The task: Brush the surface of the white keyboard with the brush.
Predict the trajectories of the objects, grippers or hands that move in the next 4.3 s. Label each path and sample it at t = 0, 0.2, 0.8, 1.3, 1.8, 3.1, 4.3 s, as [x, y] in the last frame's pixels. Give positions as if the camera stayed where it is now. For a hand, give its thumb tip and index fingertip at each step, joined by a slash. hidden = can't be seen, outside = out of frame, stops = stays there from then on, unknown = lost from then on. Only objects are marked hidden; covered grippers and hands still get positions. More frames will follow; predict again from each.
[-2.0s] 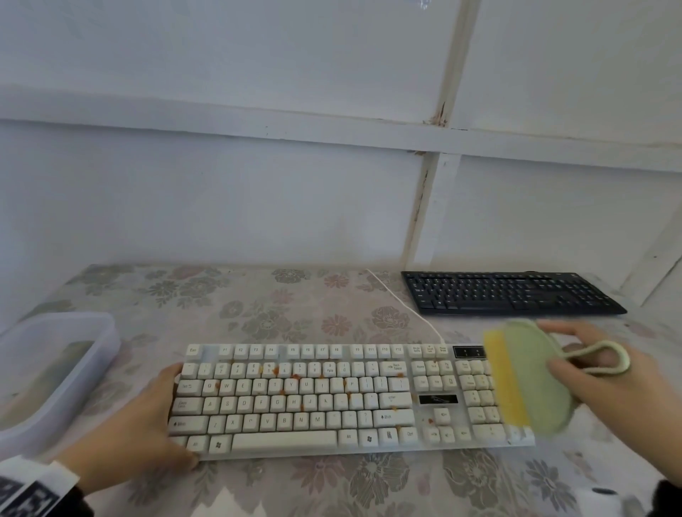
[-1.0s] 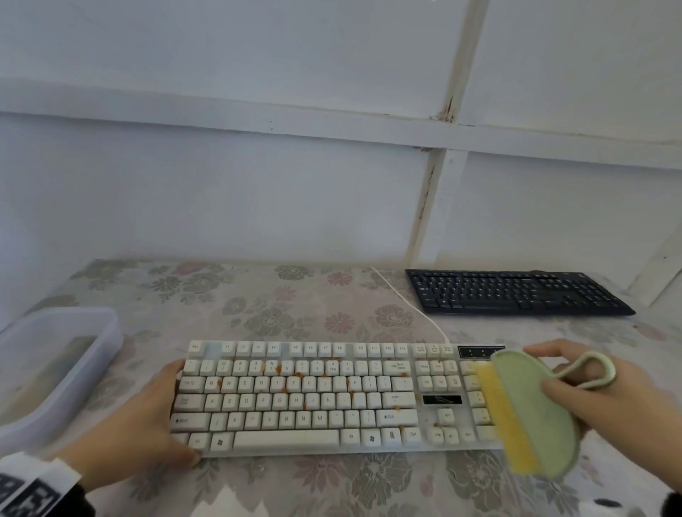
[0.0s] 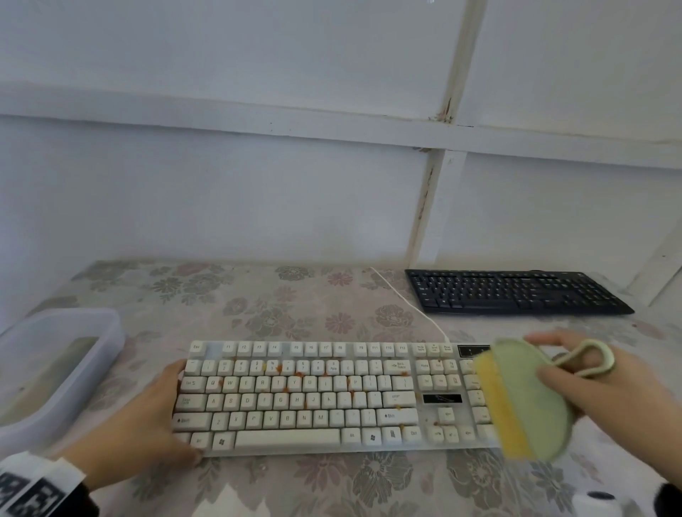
green hand brush with yellow bristles: [526, 400] [495, 328] [490, 360] [486, 376] [477, 341] [483, 411] [473, 402]
right hand: [536, 371]/[517, 345] [505, 328]/[505, 294] [496, 355]/[487, 325] [493, 363]/[483, 339] [486, 334]/[479, 305] [493, 389]/[473, 364] [482, 364]/[460, 346]

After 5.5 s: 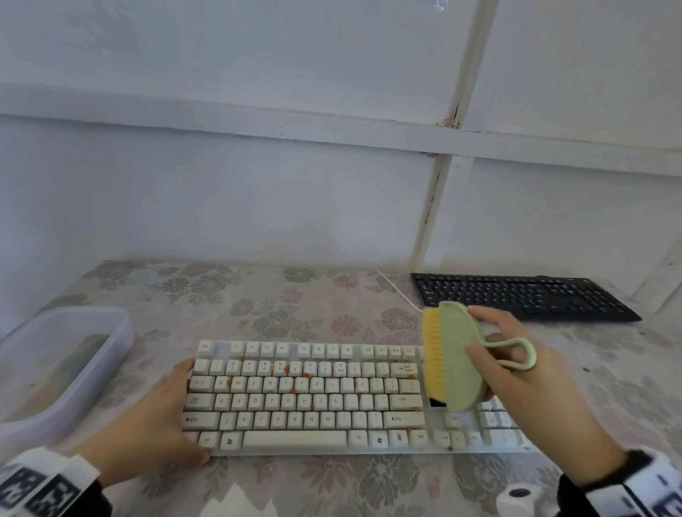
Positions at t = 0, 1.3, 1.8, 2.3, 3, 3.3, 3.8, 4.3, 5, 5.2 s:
green hand brush with yellow bristles: [456, 356] [442, 409] [445, 411] [444, 398] [429, 389] [439, 387] [435, 424] [435, 436] [421, 405] [411, 360]
right hand: [467, 348]/[457, 321] [454, 379]/[434, 362] [457, 384]/[439, 363] [458, 376]/[440, 356] [442, 366]/[424, 346] [452, 352]/[436, 331] [445, 384]/[428, 366] [447, 400]/[429, 380] [432, 365]/[417, 348] [422, 344]/[417, 321]

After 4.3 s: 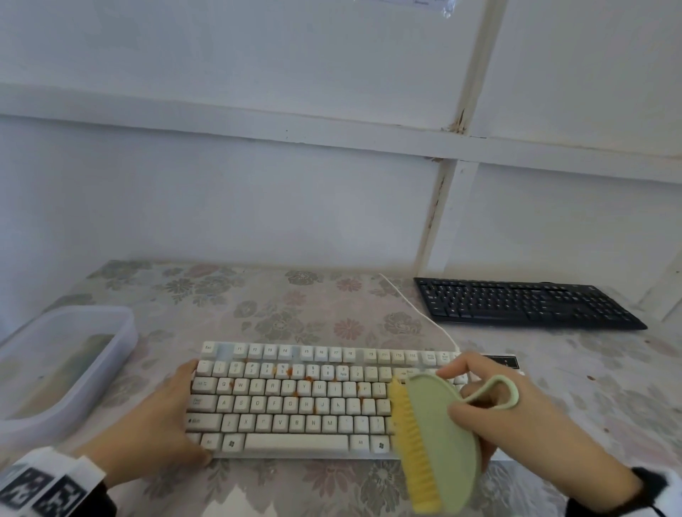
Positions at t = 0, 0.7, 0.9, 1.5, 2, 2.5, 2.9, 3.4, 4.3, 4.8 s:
green hand brush with yellow bristles: [438, 442] [424, 411] [414, 366] [415, 366] [406, 363] [406, 405] [396, 411] [389, 390] [382, 417] [376, 393]
right hand: [450, 406]/[432, 386] [435, 371]/[421, 353] [425, 350]/[421, 326] [427, 350]/[423, 326] [417, 343]/[410, 319] [417, 365]/[404, 347] [407, 382]/[394, 365] [399, 366]/[389, 351] [392, 388]/[381, 371] [386, 367]/[378, 351]

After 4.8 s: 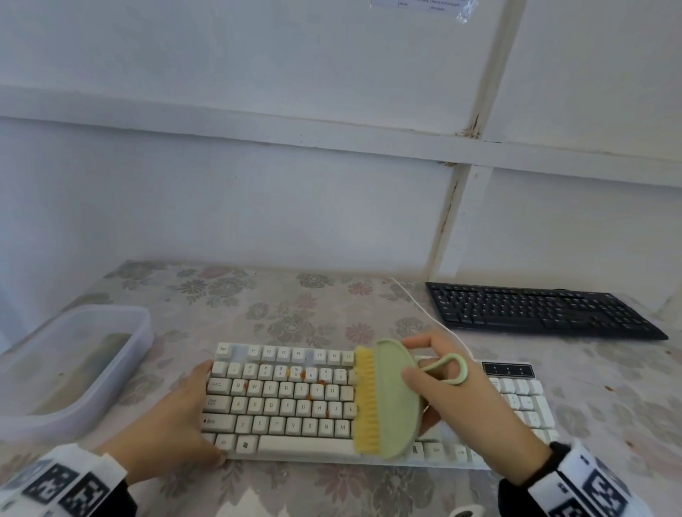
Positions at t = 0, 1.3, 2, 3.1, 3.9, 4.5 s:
green hand brush with yellow bristles: [390, 399] [373, 389] [372, 410] [376, 364] [361, 365] [355, 385]
right hand: [401, 373]/[393, 357] [387, 366]/[380, 350] [385, 386]/[377, 371] [395, 346]/[392, 324] [378, 345]/[371, 327] [368, 357]/[361, 340]

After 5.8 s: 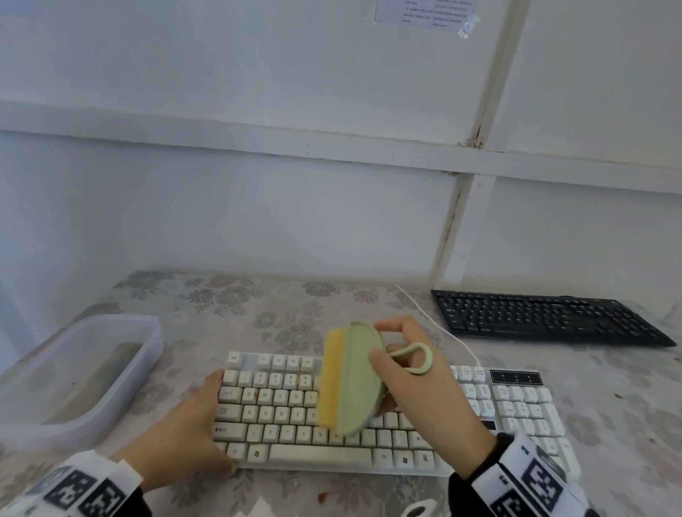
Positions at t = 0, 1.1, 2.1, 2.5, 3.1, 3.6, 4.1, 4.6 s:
green hand brush with yellow bristles: [354, 378] [345, 446] [322, 397] [327, 401] [317, 399] [298, 449] [292, 427] [296, 397]
right hand: [369, 353]/[363, 336] [351, 391]/[342, 378] [336, 369]/[329, 355] [342, 364]/[333, 351] [331, 363]/[325, 348] [304, 403]/[298, 390] [299, 397]/[294, 378] [305, 365]/[303, 350]

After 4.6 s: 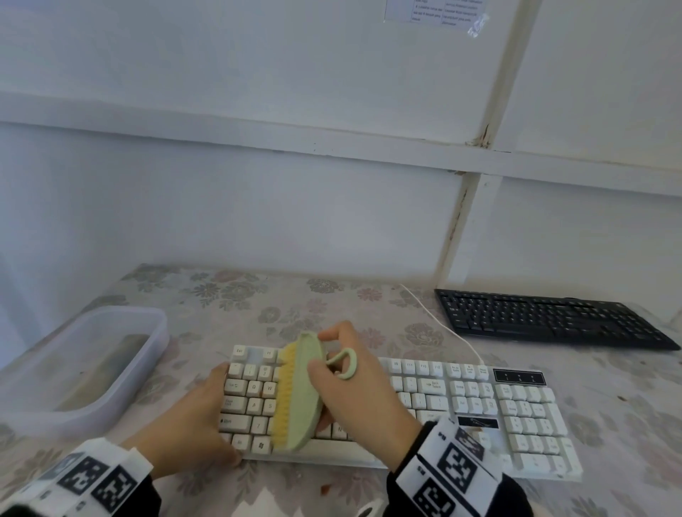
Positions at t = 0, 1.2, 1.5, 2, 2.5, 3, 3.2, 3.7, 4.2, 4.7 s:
green hand brush with yellow bristles: [302, 390] [296, 359] [280, 424] [277, 407] [272, 385] [278, 355] [262, 400] [261, 403] [293, 338] [294, 358]
left hand: [250, 451]/[258, 367] [249, 453]/[258, 365] [260, 451]/[262, 368] [261, 444]/[260, 372] [253, 452]/[256, 368] [250, 451]/[254, 367] [258, 446]/[256, 364] [263, 441]/[259, 358] [248, 453]/[257, 369] [247, 450]/[256, 368]
right hand: [311, 358]/[309, 344] [311, 337]/[309, 322] [287, 391]/[282, 374] [287, 381]/[285, 366] [281, 356]/[278, 339] [289, 333]/[289, 316] [266, 369]/[263, 352] [266, 373]/[265, 356] [295, 342]/[302, 347] [294, 335]/[298, 348]

